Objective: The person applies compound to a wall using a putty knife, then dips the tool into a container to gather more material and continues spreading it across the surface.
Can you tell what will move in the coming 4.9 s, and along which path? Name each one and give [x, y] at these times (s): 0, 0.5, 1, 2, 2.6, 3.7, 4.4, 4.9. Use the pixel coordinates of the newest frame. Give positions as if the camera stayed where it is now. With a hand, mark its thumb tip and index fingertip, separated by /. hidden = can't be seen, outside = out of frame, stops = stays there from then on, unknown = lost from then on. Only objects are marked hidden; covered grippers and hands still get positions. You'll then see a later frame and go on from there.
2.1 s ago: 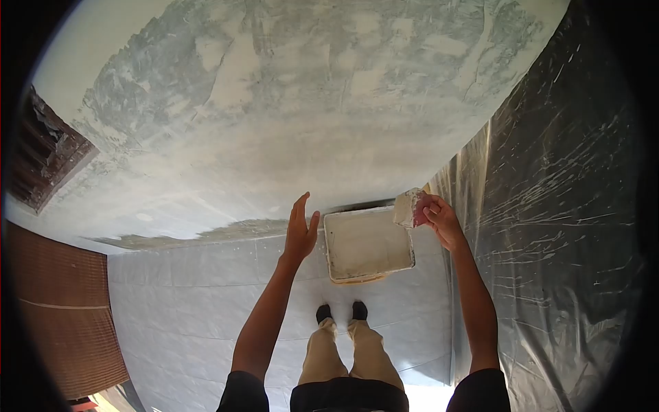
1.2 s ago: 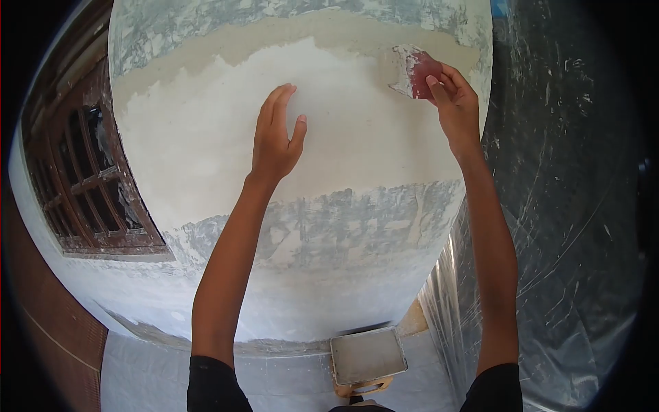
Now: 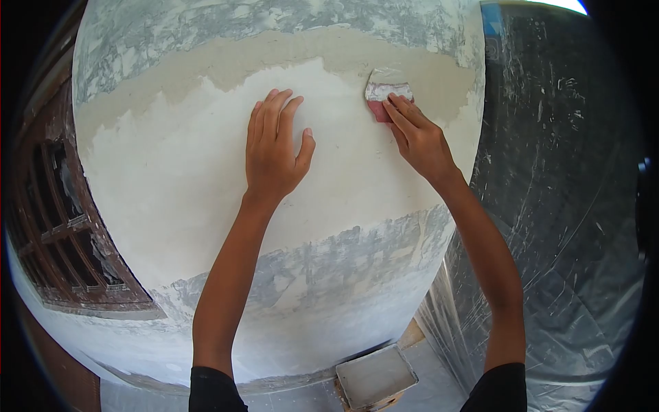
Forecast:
red putty knife: [387, 99] [382, 126] [382, 130] [406, 79] [413, 83] [432, 72] [459, 89] [465, 94]
right hand: [393, 122]/[386, 102] [392, 149]/[385, 132] [396, 146]/[393, 133] [418, 74]/[425, 66] [421, 79]/[429, 71] [442, 67]/[448, 63] [469, 86]/[473, 86] [473, 91]/[477, 91]

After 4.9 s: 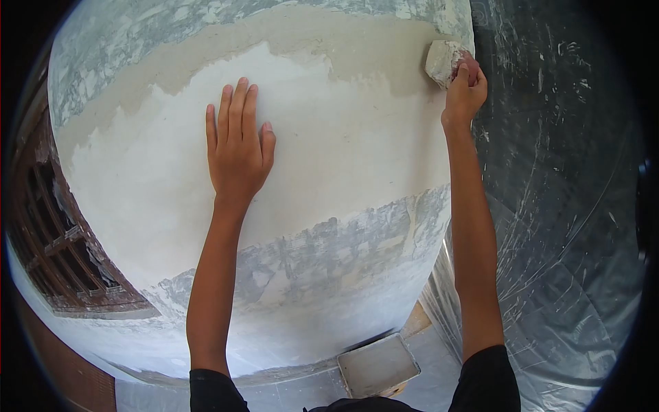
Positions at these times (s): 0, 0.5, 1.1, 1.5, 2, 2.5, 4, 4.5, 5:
red putty knife: [451, 64] [448, 72] [447, 71] [399, 46] [373, 54] [380, 62] [384, 67] [401, 52] [445, 52]
right hand: [459, 60]/[465, 60] [456, 67]/[461, 65] [454, 66]/[460, 65] [409, 38]/[420, 32] [382, 48]/[393, 37] [393, 54]/[403, 44] [398, 59]/[408, 51] [413, 46]/[423, 38] [454, 47]/[461, 47]

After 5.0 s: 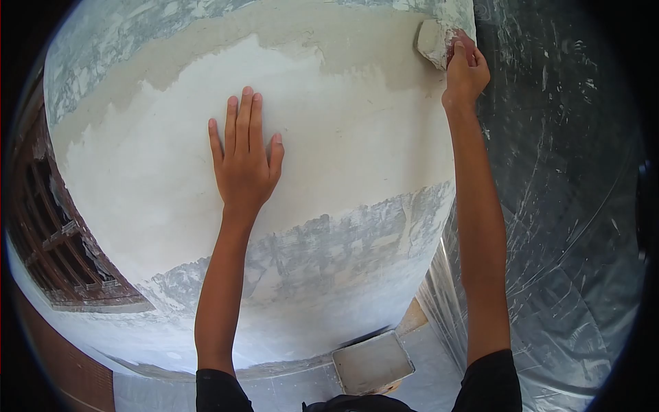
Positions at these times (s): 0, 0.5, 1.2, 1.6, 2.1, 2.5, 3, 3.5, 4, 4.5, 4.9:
red putty knife: [445, 45] [438, 52] [457, 65] [380, 48] [417, 51] [434, 56] [429, 62] [439, 66] [443, 69] [427, 71] [387, 55]
right hand: [454, 40]/[462, 41] [449, 46]/[456, 46] [465, 57]/[474, 59] [391, 40]/[404, 32] [425, 44]/[434, 42] [447, 49]/[453, 47] [440, 59]/[445, 56] [452, 63]/[456, 59] [452, 63]/[456, 58] [445, 65]/[447, 59] [405, 49]/[411, 38]

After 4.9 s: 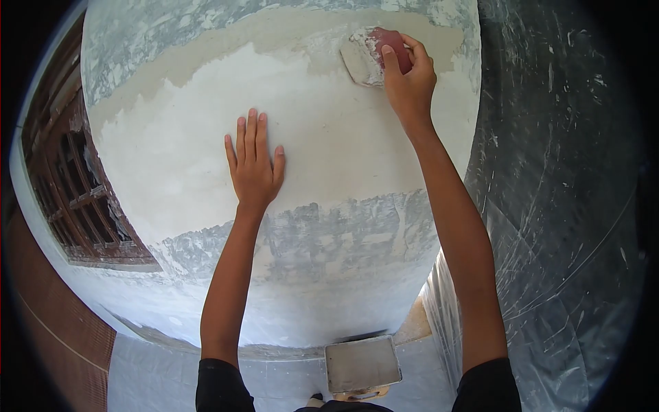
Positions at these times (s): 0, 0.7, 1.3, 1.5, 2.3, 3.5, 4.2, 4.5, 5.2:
red putty knife: [374, 56] [368, 54] [354, 41] [406, 42] [445, 71] [462, 89] [457, 74] [456, 71] [439, 72]
right hand: [390, 49]/[400, 38] [377, 46]/[392, 34] [371, 31]/[384, 25] [410, 36]/[422, 36] [457, 67]/[464, 68] [473, 87]/[478, 86] [466, 71]/[469, 69] [466, 67]/[470, 65] [451, 69]/[456, 63]

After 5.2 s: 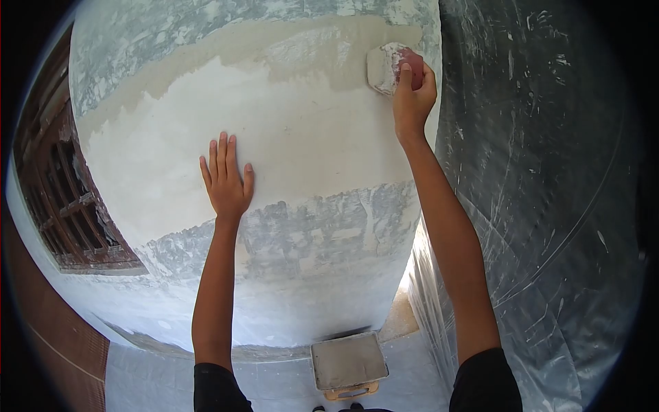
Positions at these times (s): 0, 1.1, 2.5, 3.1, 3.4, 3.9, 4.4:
red putty knife: [395, 70] [409, 75] [395, 67] [401, 60] [381, 70] [421, 84] [407, 174]
right hand: [406, 66]/[412, 60] [414, 69]/[421, 65] [401, 61]/[408, 52] [409, 55]/[418, 49] [388, 65]/[395, 56] [430, 80]/[437, 78] [418, 170]/[420, 164]

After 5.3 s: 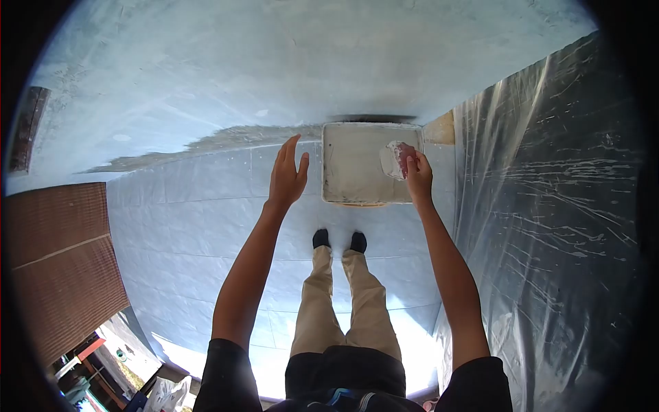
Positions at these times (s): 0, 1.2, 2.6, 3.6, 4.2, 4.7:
red putty knife: [398, 161] [397, 191] [402, 187] [402, 151] hidden hidden
left hand: [305, 153]/[297, 134] [326, 200]/[319, 190] [323, 204]/[317, 194] [299, 159]/[293, 141] unknown
right hand: [409, 156]/[408, 150] [405, 187]/[401, 183] [404, 178]/[400, 177] [414, 147]/[409, 138] unknown

